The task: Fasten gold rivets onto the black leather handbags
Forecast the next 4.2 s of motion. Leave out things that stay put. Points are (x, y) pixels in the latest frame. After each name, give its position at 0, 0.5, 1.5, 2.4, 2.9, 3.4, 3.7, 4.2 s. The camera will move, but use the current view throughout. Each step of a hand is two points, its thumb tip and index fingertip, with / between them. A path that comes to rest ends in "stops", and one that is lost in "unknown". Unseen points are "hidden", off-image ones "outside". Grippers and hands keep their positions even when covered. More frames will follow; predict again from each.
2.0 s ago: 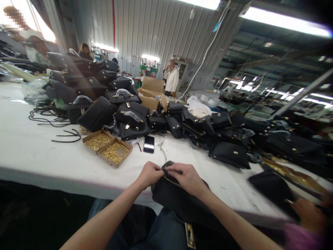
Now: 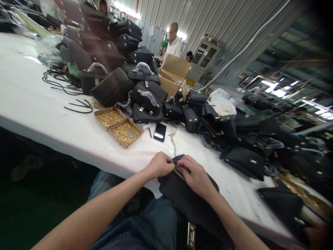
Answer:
black leather handbag: (190, 201) (189, 201) (190, 202) (190, 191) (207, 185) (197, 196) (195, 200) (198, 199)
left hand: (174, 166)/(168, 170) (173, 167)/(168, 171) (174, 168)/(169, 173) (166, 172)/(165, 165) unknown
right hand: (180, 166)/(178, 169) (179, 166)/(178, 169) (177, 167)/(178, 165) (178, 176)/(179, 173) (179, 178)/(178, 172) (176, 177)/(181, 173) (229, 169)/(225, 168) (224, 203)/(223, 184)

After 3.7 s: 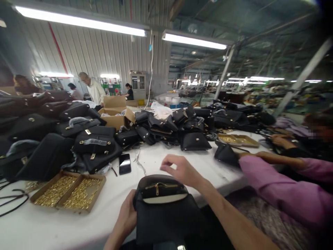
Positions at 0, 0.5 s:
right hand: (164, 169)/(164, 169) (180, 198)/(175, 180)

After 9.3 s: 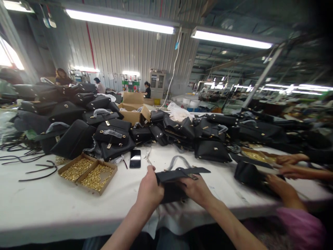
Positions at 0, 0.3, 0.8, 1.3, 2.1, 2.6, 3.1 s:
black leather handbag: (176, 185) (178, 186) (176, 183) (175, 187) (175, 189) (180, 195) (181, 193)
left hand: (161, 183)/(157, 171) (162, 187)/(162, 175) (162, 170)/(163, 179) (157, 173)/(156, 176) (156, 176)/(160, 179) (156, 183)/(155, 177) (155, 188)/(158, 186)
right hand: (178, 181)/(175, 181) (182, 183)/(178, 186) (181, 187)/(177, 185) (176, 188)/(171, 184) (170, 188)/(165, 185) (166, 194)/(161, 191) (165, 191)/(160, 189)

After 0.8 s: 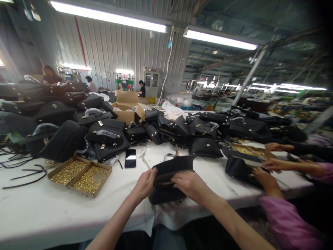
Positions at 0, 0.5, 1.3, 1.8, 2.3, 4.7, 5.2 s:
black leather handbag: (171, 181) (169, 184) (169, 186) (174, 192) (175, 190) hidden hidden
left hand: (156, 168)/(158, 177) (151, 172)/(151, 174) (150, 174)/(155, 178) (151, 181)/(150, 175) (150, 187)/(153, 185) unknown
right hand: (175, 184)/(171, 182) (170, 185)/(166, 181) (165, 186)/(160, 182) (161, 191)/(156, 189) (159, 188)/(155, 187) (87, 184)/(85, 181) (90, 171)/(87, 173)

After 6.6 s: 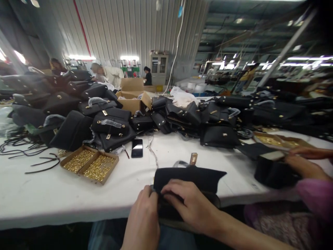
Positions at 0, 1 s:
black leather handbag: (187, 194) (187, 212)
left hand: (152, 206)/(161, 204) (153, 218)/(159, 211)
right hand: (167, 195)/(159, 197) (164, 206)/(160, 204)

